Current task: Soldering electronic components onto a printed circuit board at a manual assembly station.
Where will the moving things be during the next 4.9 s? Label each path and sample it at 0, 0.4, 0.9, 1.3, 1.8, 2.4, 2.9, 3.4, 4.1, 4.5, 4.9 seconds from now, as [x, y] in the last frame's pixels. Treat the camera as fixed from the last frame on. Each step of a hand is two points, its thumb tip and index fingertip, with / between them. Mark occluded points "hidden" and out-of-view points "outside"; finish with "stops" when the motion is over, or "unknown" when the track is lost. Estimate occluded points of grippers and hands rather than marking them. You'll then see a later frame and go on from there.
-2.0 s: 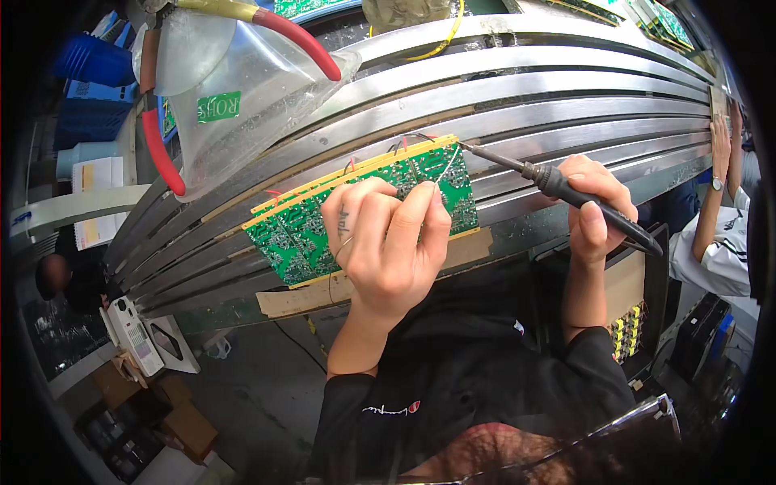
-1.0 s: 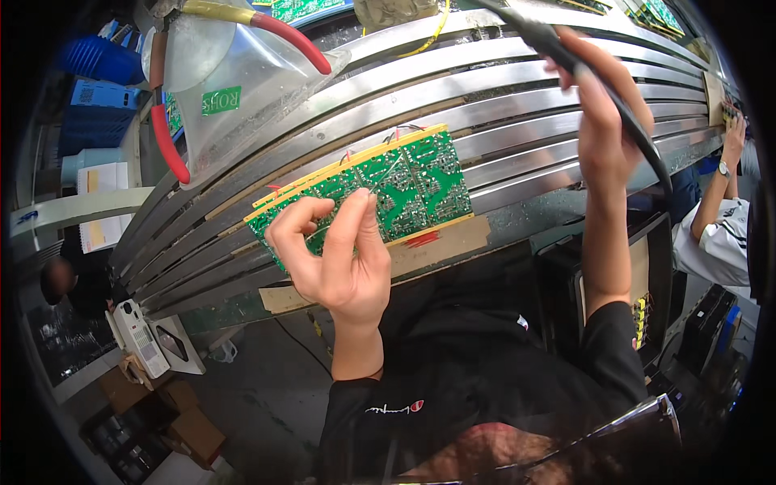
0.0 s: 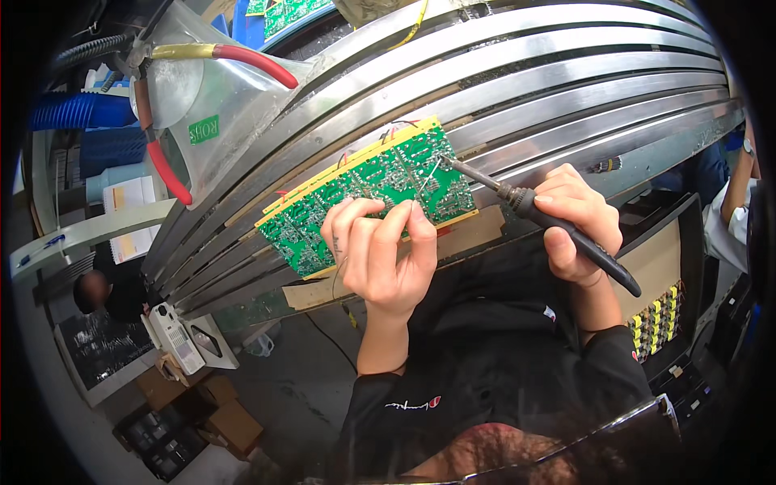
black soldering iron: [523, 201] [517, 213] [518, 218] [517, 196] [509, 191] [522, 202] [514, 206] [517, 204] [527, 54] [523, 123] [518, 128]
thin solder wire: [420, 195] [424, 185] [371, 199] [407, 178] [404, 174] [411, 184] [413, 183] [395, 207] [409, 212] [418, 199] [349, 204]
left hand: [408, 207]/[414, 209] [411, 206]/[417, 200] [372, 213]/[372, 207] [401, 198]/[402, 192] [400, 196]/[400, 188] [402, 202]/[403, 197] [406, 202]/[407, 194] [395, 211]/[393, 211] [398, 226]/[395, 225] [408, 211]/[407, 211] [338, 209]/[338, 213]
right hand: [538, 231]/[533, 207] [521, 246]/[523, 218] [529, 256]/[530, 221] [533, 234]/[527, 199] [520, 228]/[518, 195] [527, 234]/[526, 203] [523, 236]/[520, 207] [532, 228]/[530, 194] [506, 110]/[499, 77] [488, 177]/[505, 154] [478, 185]/[499, 162]

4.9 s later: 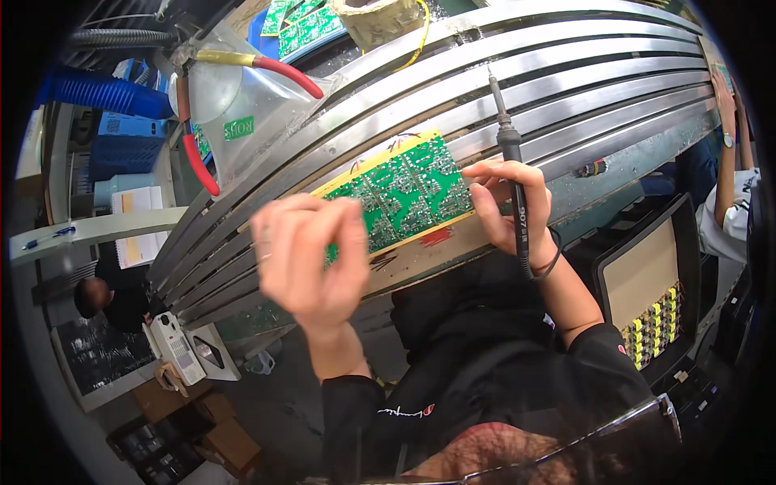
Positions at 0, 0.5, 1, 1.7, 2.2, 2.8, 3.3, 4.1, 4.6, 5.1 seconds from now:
black soldering iron: [508, 137] [498, 127] [493, 123] [473, 144] [493, 127] [503, 136] [533, 170] outside [514, 61] [542, 152]
thin solder wire: [363, 200] [396, 225] [421, 244] [421, 240] [422, 240] [439, 254] [441, 264] hidden hidden hidden
green circuit board panel with yellow edges: [359, 210] [355, 204] [354, 213] [350, 216] [366, 203] [367, 214] [435, 223] [377, 232] [399, 212] [386, 193]
small single green circuit board: [439, 181] [434, 182] [441, 182] [430, 188] [458, 171] [475, 186] [495, 225] outside hidden hidden
left hand: [352, 206]/[353, 206] [372, 207]/[365, 216] [434, 225]/[393, 239] [438, 230]/[397, 242] [436, 238]/[399, 234] [444, 238]/[397, 249] [454, 249]/[417, 210] [409, 247]/[334, 221] [411, 231]/[359, 199] [397, 192]/[364, 164]
right hand: [475, 190]/[492, 167] [464, 186]/[483, 153] [451, 193]/[472, 149] [441, 206]/[447, 184] [466, 182]/[481, 153] [475, 200]/[500, 168] [481, 239]/[529, 224] outside [467, 113]/[500, 95] [510, 203]/[531, 198]

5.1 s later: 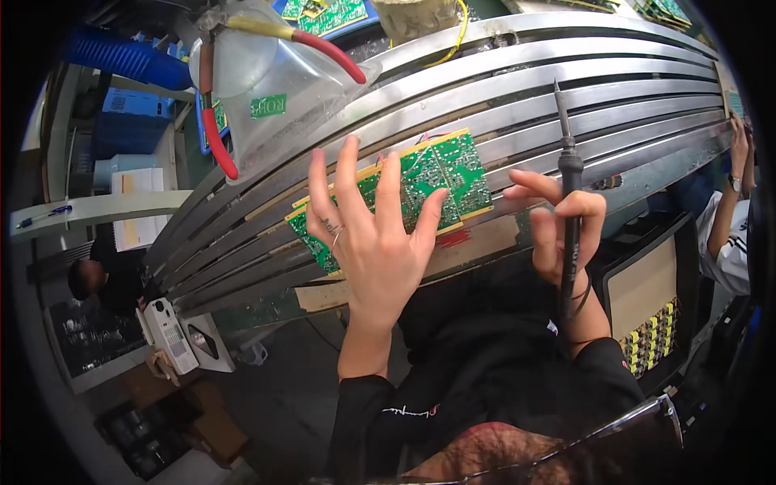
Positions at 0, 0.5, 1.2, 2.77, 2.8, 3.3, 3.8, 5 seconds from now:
black soldering iron: [570, 164] [541, 210] [503, 215] [525, 241] [525, 241] [522, 240] [523, 263] [482, 263]
thin solder wire: hidden [399, 221] [418, 201] [439, 235] [439, 235] [442, 232] [420, 246] [404, 246]
green circuit board panel with yellow edges: [410, 190] [405, 196] [401, 198] [404, 198] [404, 198] [402, 199] [399, 202] [368, 215]
left hand: [423, 190]/[394, 159] [384, 246]/[385, 245] [406, 216]/[409, 209] [431, 247]/[433, 245] [431, 247]/[433, 245] [432, 244]/[436, 240] [410, 258]/[413, 255] [397, 261]/[394, 257]
right hand: [536, 210]/[557, 207] [561, 243]/[553, 204] [518, 244]/[506, 213] [544, 270]/[528, 239] [543, 267]/[526, 238] [536, 270]/[523, 242] [535, 297]/[524, 270] [488, 295]/[478, 271]

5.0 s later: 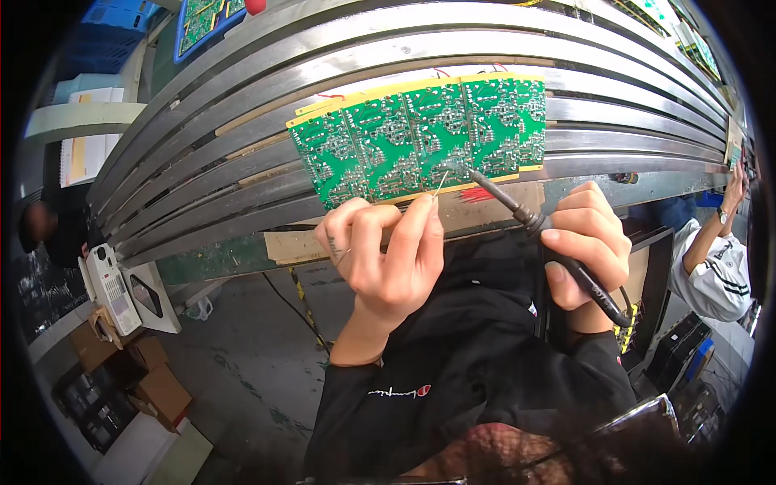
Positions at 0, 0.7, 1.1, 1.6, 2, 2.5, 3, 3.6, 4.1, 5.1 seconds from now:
black soldering iron: [541, 227] [535, 236] [621, 3] [563, 192] [526, 191] [522, 198] [555, 190] [505, 196] [479, 200] [645, 114]
thin solder wire: [438, 190] [405, 236] [393, 215] [430, 166] [428, 152] [426, 141] [385, 160] [381, 168] [383, 152] [385, 152]
green circuit board panel with yellow edges: [406, 141] [408, 140] [408, 140] [412, 135] [417, 128] [417, 128] [418, 134] [413, 139] stops
left hand: [422, 209]/[427, 202] [407, 238]/[405, 234] [385, 229]/[385, 222] [413, 179]/[421, 170] [415, 169]/[421, 160] [416, 161]/[429, 145] [370, 176]/[375, 166] [369, 180]/[369, 176] [369, 168]/[369, 163] [373, 168]/[374, 159]
right hand: [541, 265]/[538, 235] [537, 259]/[530, 244] [618, 24]/outside [576, 232]/[563, 195] [535, 226]/[525, 197] [527, 234]/[518, 206] [573, 241]/[559, 196] [521, 235]/[511, 201] [486, 239]/[481, 203] [644, 134]/[641, 96]

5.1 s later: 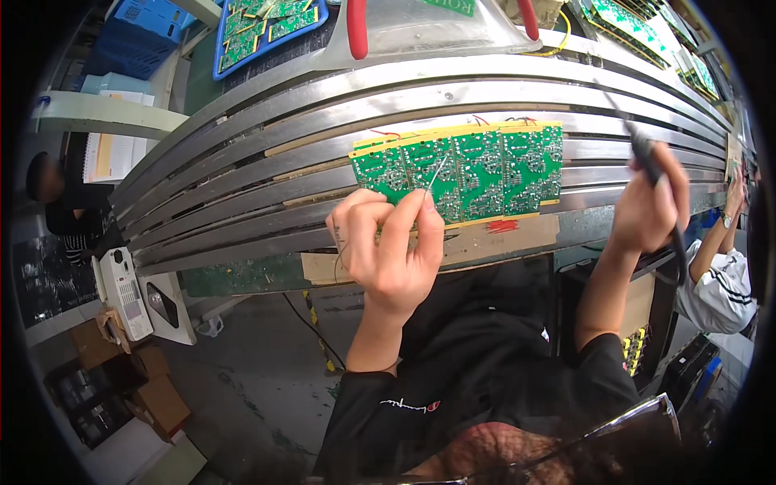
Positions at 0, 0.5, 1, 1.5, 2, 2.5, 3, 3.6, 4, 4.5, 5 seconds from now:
black soldering iron: [644, 150] [531, 193] [554, 204] [508, 261] [525, 254] [524, 250] [507, 260] [486, 262] [481, 272] [498, 261] [486, 246]
thin solder wire: [430, 186] [434, 179] [413, 197] [419, 244] [443, 230] [446, 223] [401, 237] [410, 240] [392, 244] [391, 237] [387, 223]
left hand: [418, 200]/[422, 192] [424, 194]/[429, 185] [404, 213]/[408, 207] [409, 253]/[412, 251] [428, 242]/[434, 237] [433, 236]/[439, 229] [390, 253]/[392, 248] [400, 249]/[401, 246] [383, 251]/[382, 248] [381, 241]/[381, 241] [376, 233]/[373, 233]
right hand: [643, 167]/[641, 134] [547, 225]/[532, 195] [562, 242]/[551, 210] [519, 291]/[509, 267] [534, 284]/[526, 260] [532, 282]/[524, 258] [515, 292]/[506, 270] [495, 291]/[484, 273] [485, 305]/[477, 284] [505, 294]/[497, 271] [499, 278]/[487, 255]

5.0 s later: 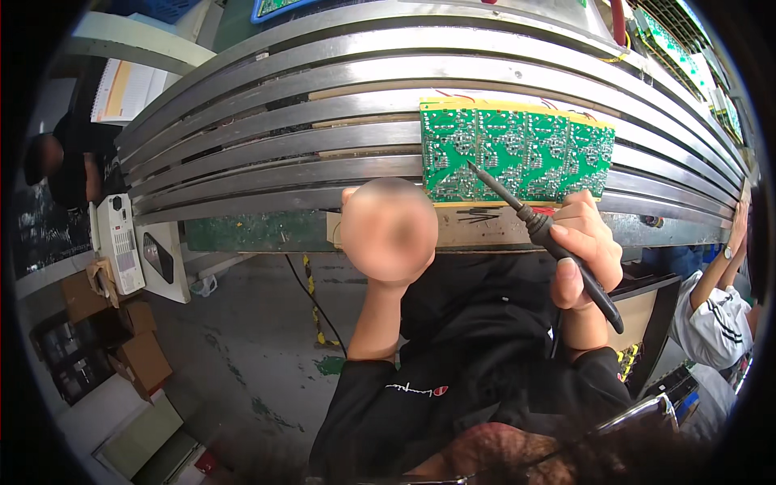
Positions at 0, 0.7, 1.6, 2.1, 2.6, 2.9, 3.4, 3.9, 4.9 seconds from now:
black soldering iron: [541, 228] [547, 213] [683, 138] [622, 145] [625, 147] [715, 140] hidden hidden [713, 86]
thin solder wire: [436, 189] [434, 164] [445, 192] [523, 203] [495, 168] [477, 148] [446, 116] [448, 120] [464, 132]
green circuit board panel with yellow edges: [521, 154] [520, 155] [520, 157] [564, 160] [560, 166] [654, 131] [663, 43] stops
left hand: [421, 199]/[420, 197] [423, 170]/[427, 165] [456, 200]/[451, 194] [518, 204]/[515, 200] [531, 217]/[528, 214] [480, 182]/[481, 182] [438, 136]/[440, 136] [441, 137]/[441, 136] [452, 147]/[456, 146]
right hand: [549, 263]/[541, 237] [554, 249]/[546, 221] [641, 187]/[658, 167] [571, 211]/[606, 174] [576, 216]/[617, 179] [658, 182]/[701, 160] [676, 72]/[698, 56] [674, 68]/[699, 57] [688, 80]/[704, 75]

